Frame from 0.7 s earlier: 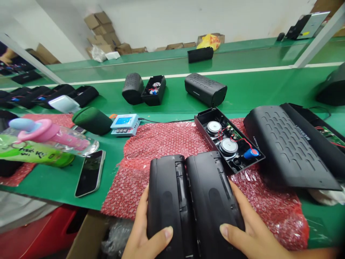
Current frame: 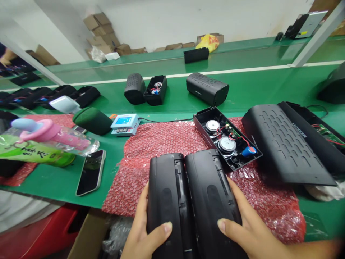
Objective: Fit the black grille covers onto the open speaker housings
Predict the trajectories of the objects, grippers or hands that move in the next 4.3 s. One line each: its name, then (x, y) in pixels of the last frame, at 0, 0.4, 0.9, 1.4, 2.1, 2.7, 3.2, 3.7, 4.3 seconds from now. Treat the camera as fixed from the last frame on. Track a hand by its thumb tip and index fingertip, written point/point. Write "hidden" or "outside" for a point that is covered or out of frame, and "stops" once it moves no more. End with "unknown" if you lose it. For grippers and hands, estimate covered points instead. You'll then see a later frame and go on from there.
black speaker with patterned grille: (169, 210) (169, 210) (169, 210) (169, 213) (170, 215) (170, 217) (170, 219) stops
black speaker with patterned grille: (212, 206) (212, 206) (212, 206) (213, 208) (214, 210) (214, 211) (216, 211) (217, 213) (218, 215)
left hand: (168, 213)/(150, 185) (169, 215)/(150, 185) (169, 214)/(150, 185) (170, 216)/(151, 185) (169, 214)/(151, 184) (168, 215)/(151, 184) (166, 204)/(152, 183) (167, 200)/(152, 167) (169, 195)/(157, 167)
right hand: (221, 213)/(223, 179) (221, 211)/(223, 178) (221, 212)/(223, 177) (221, 213)/(221, 177) (221, 214)/(221, 178) (222, 215)/(221, 177) (229, 165)/(228, 170) unknown

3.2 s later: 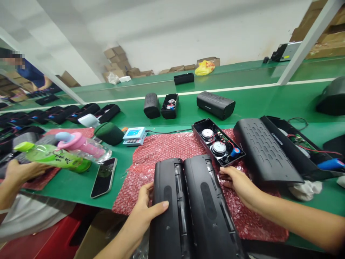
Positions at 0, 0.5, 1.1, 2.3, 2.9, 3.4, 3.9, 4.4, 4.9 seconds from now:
black speaker with patterned grille: (171, 212) (171, 213) (171, 214) (170, 206) (170, 208) (170, 208) (171, 208) (170, 206) (168, 202)
black speaker with patterned grille: (209, 207) (209, 208) (210, 209) (207, 201) (207, 203) (208, 204) (208, 203) (206, 201) (206, 200)
left hand: (168, 197)/(157, 184) (168, 194)/(157, 171) (170, 191)/(161, 171) (169, 188)/(156, 167) (170, 189)/(156, 167) (170, 189)/(155, 168) (170, 188)/(156, 167) (167, 187)/(153, 169) (168, 186)/(155, 170)

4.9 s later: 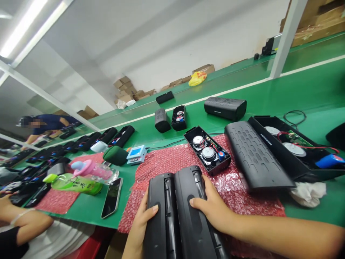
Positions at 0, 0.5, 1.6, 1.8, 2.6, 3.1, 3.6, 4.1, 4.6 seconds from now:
black speaker with patterned grille: (162, 219) (163, 224) stops
left hand: (158, 204)/(151, 187) (156, 204)/(149, 194) (156, 205)/(149, 194) (157, 205)/(149, 193) (160, 206)/(152, 186) stops
right hand: (192, 201)/(197, 176) (194, 199)/(202, 174) (199, 192)/(202, 179) (196, 194)/(200, 174) (192, 198)/(198, 170) stops

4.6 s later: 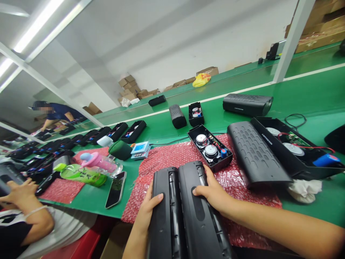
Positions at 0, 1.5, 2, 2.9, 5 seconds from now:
black speaker with patterned grille: (166, 214) (167, 214) (167, 220) (166, 222) (150, 221)
black speaker with patterned grille: (201, 209) (201, 209) (203, 213) (202, 209) (166, 162)
left hand: (165, 194)/(154, 179) (165, 194)/(154, 178) (165, 192)/(158, 178) (161, 214)/(156, 182) unknown
right hand: (195, 190)/(199, 166) (197, 189)/(198, 166) (197, 189)/(199, 166) (196, 191)/(202, 167) (158, 214)/(161, 190)

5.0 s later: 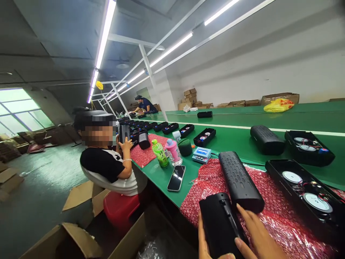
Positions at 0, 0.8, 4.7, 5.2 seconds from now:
black speaker with patterned grille: (222, 232) outside outside outside
right hand: (237, 231)/(233, 206) outside/(243, 203) unknown

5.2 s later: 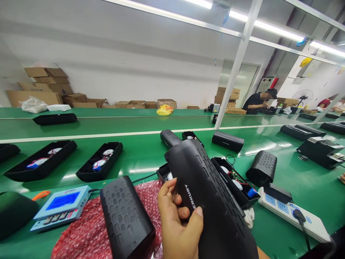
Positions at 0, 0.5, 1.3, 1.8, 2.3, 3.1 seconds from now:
black speaker with patterned grille: (209, 203) (194, 200) (151, 131) (151, 146) (156, 149) (156, 149)
black speaker with patterned grille: (127, 217) (127, 217) (127, 217) (128, 219) (110, 236) outside
left hand: (199, 203)/(175, 181) (174, 196)/(180, 170) (61, 194)/(36, 186) (105, 184)/(89, 183) unknown

